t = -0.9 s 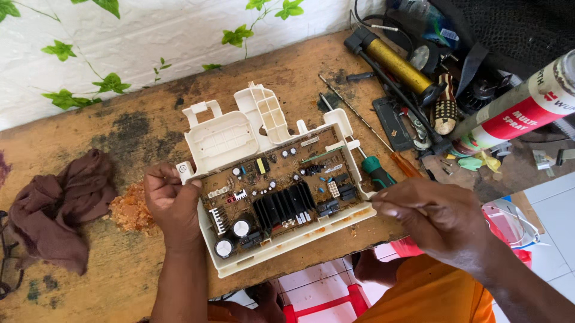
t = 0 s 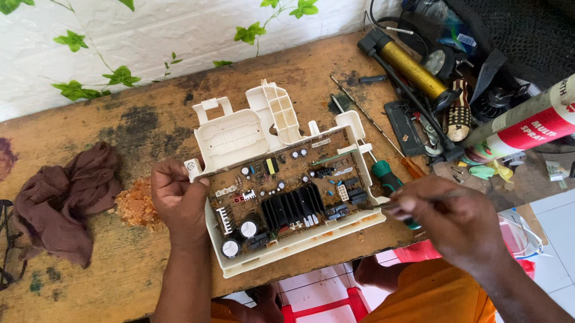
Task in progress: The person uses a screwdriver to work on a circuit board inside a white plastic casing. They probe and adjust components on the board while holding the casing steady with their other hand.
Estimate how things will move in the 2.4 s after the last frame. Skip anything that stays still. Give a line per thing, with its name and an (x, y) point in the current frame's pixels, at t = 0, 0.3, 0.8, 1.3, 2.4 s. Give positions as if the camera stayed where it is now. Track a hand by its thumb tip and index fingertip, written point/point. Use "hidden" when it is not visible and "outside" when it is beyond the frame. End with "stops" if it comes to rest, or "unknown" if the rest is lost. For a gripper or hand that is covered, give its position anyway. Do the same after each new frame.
thin metal flat-tipped screwdriver: (418, 200) (415, 181) (410, 176) (416, 186) (413, 241)
right hand: (405, 205)/(396, 199) (397, 184)/(398, 193) (394, 177)/(393, 188) (419, 177)/(408, 195) (400, 245)/(394, 231)

